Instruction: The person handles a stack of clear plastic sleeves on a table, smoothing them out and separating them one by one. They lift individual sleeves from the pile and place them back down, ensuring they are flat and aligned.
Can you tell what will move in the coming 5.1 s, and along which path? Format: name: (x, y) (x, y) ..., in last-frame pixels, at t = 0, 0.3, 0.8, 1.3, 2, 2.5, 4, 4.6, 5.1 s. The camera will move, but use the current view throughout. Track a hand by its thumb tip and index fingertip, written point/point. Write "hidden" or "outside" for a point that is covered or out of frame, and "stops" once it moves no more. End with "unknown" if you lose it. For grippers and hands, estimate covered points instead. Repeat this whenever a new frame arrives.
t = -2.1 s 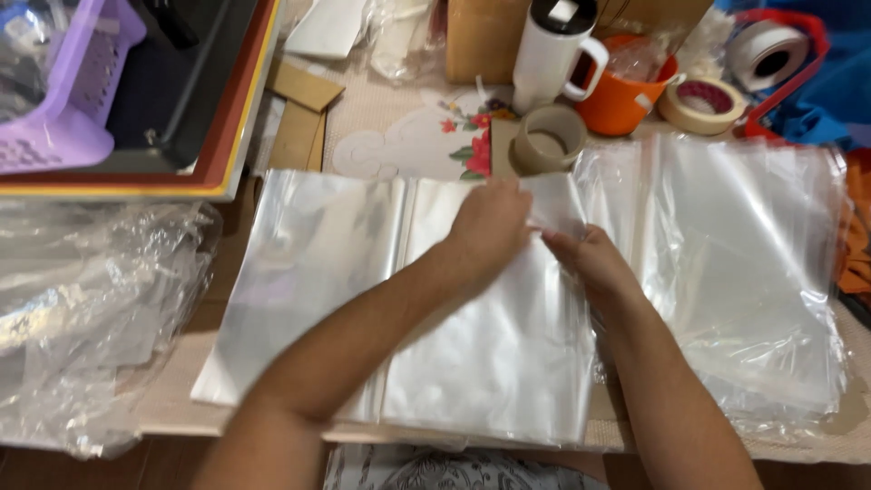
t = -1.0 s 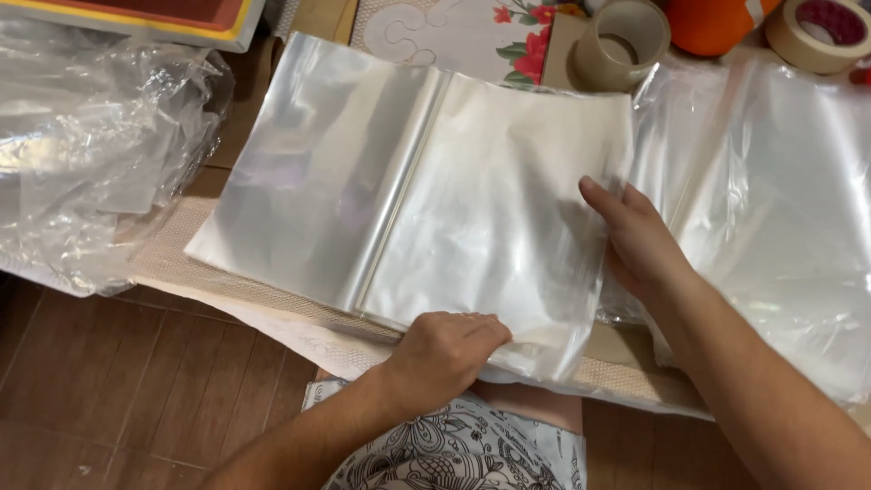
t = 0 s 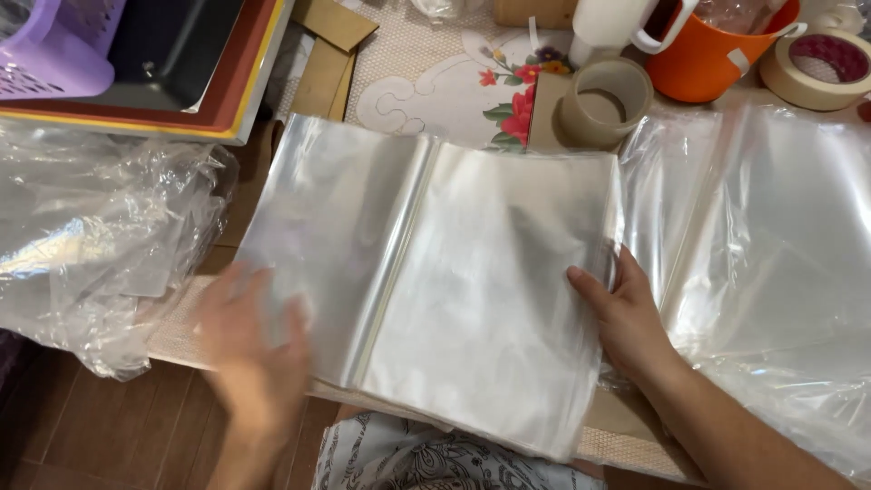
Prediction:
left hand: (289, 293)/(265, 270) (588, 202)/(593, 149) (575, 188)/(593, 161) (546, 171)/(553, 172) (473, 210)/(468, 184) (471, 198)/(484, 191) (483, 208)/(488, 210) (475, 207)/(484, 186) (483, 206)/(481, 212)
right hand: (565, 265)/(575, 241) (569, 263)/(578, 234) (568, 262)/(638, 187) (523, 237)/(584, 184) (511, 250)/(542, 196) (543, 234)/(555, 175) (498, 242)/(488, 227) (554, 226)/(556, 180) (490, 276)/(458, 240)

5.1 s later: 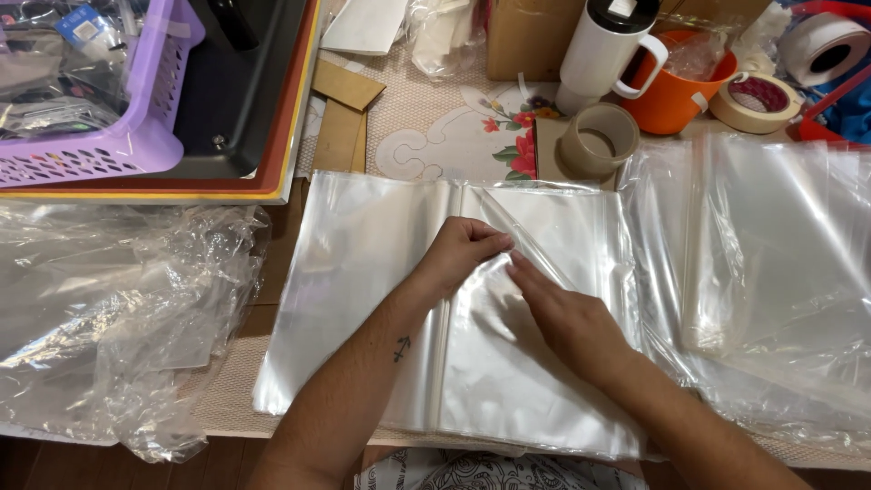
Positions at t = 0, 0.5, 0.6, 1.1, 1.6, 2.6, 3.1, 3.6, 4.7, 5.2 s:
left hand: (517, 238)/(512, 244) (498, 236)/(487, 189) (502, 240)/(508, 221) (514, 223)/(512, 237) (512, 237)/(508, 240) (513, 242)/(509, 243) (505, 242)/(494, 217) (508, 221)/(510, 241) (518, 248)/(510, 245) (514, 235)/(494, 247)
right hand: (538, 300)/(511, 270) (569, 245)/(594, 209) (570, 253)/(581, 211) (542, 286)/(529, 263) (562, 271)/(565, 243) (570, 240)/(601, 198) (565, 248)/(591, 200) (551, 272)/(549, 268) (578, 245)/(596, 244) (568, 249)/(566, 246)

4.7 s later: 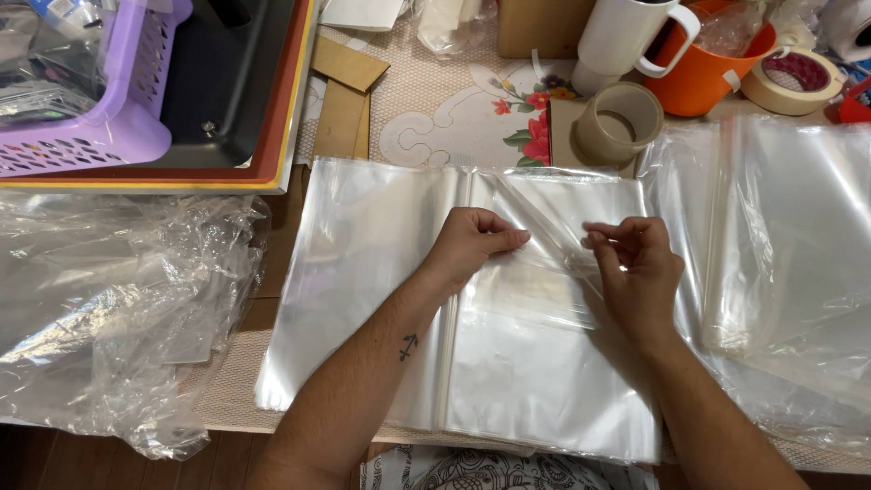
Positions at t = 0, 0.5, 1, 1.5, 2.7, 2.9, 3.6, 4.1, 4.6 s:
thin bunch of clear plastic sleeves: (538, 313) (537, 314) (538, 315) (538, 314) (538, 317) (537, 317) (537, 317) (541, 315) (478, 308)
left hand: (529, 238)/(520, 234) (525, 225)/(502, 237) (532, 231)/(496, 241) (524, 209)/(523, 229) (526, 231)/(527, 231) (527, 237)/(522, 232) (515, 198)/(519, 220) (528, 204)/(518, 234) (433, 220)/(434, 177)
right hand: (593, 236)/(612, 235) (582, 241)/(580, 237) (597, 234)/(602, 236) (561, 255)/(573, 256) (569, 252)/(602, 210) (589, 238)/(624, 204) (547, 271)/(538, 262) (567, 257)/(542, 260) (568, 272)/(551, 239)

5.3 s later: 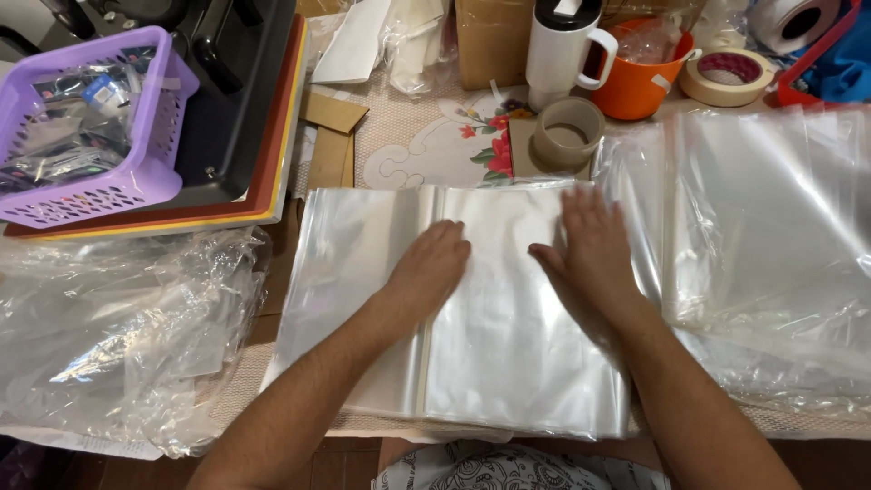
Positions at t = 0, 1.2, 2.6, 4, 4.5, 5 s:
left hand: (457, 263)/(464, 252) (470, 250)/(455, 215) (477, 247)/(484, 247) (472, 228)/(484, 245) (484, 255)/(486, 255) (473, 236)/(465, 248)
right hand: (525, 254)/(565, 199) (534, 239)/(575, 196) (513, 267)/(503, 268) (519, 265)/(519, 268) (509, 274)/(522, 271) (544, 237)/(551, 235)

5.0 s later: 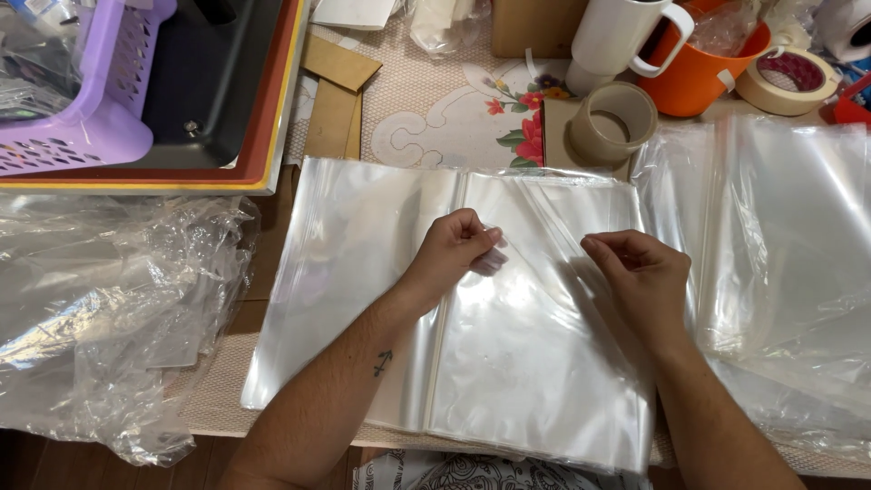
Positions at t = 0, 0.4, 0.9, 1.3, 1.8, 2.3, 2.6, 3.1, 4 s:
left hand: (502, 230)/(491, 242) (503, 229)/(511, 237) (503, 239)/(493, 246) (493, 248)/(489, 191) (503, 244)/(514, 237) (512, 230)/(518, 246) (513, 239)/(515, 246) (508, 250)/(502, 251) (510, 250)/(504, 252)
right hand: (584, 240)/(592, 239) (541, 281)/(547, 279) (560, 245)/(601, 193) (562, 248)/(609, 196) (565, 264)/(576, 212) (554, 270)/(559, 270) (548, 270)/(563, 277) (562, 253)/(572, 252) (551, 260)/(559, 248)

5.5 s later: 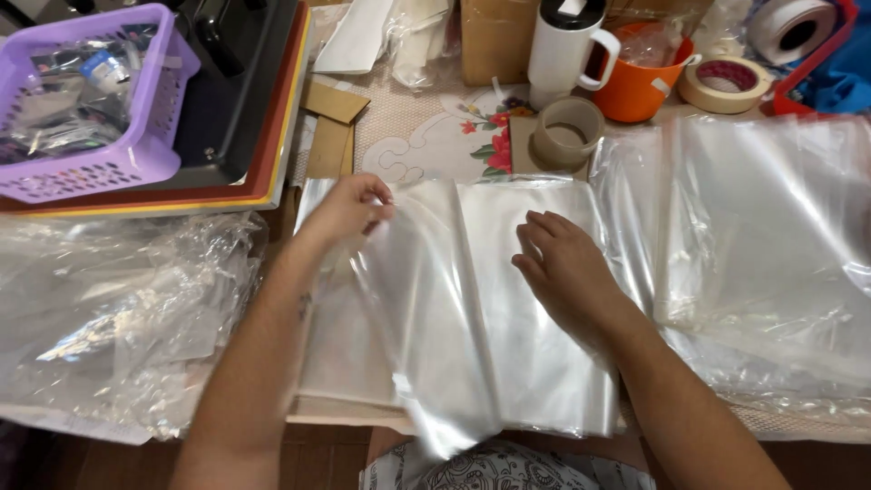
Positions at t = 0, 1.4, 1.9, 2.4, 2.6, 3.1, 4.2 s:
thin bunch of clear plastic sleeves: (425, 310) (343, 290) stops
left hand: (394, 221)/(390, 207) (474, 167)/(459, 173) (492, 193)/(496, 181) (522, 192)/(537, 173) (516, 195)/(532, 188) (535, 200)/(527, 187) (537, 224)/(534, 213)
right hand: (516, 257)/(516, 231) (510, 257)/(517, 230) (504, 257)/(513, 226) (502, 264)/(585, 178) (542, 228)/(622, 168) (546, 222)/(559, 207) (546, 218)/(568, 209)

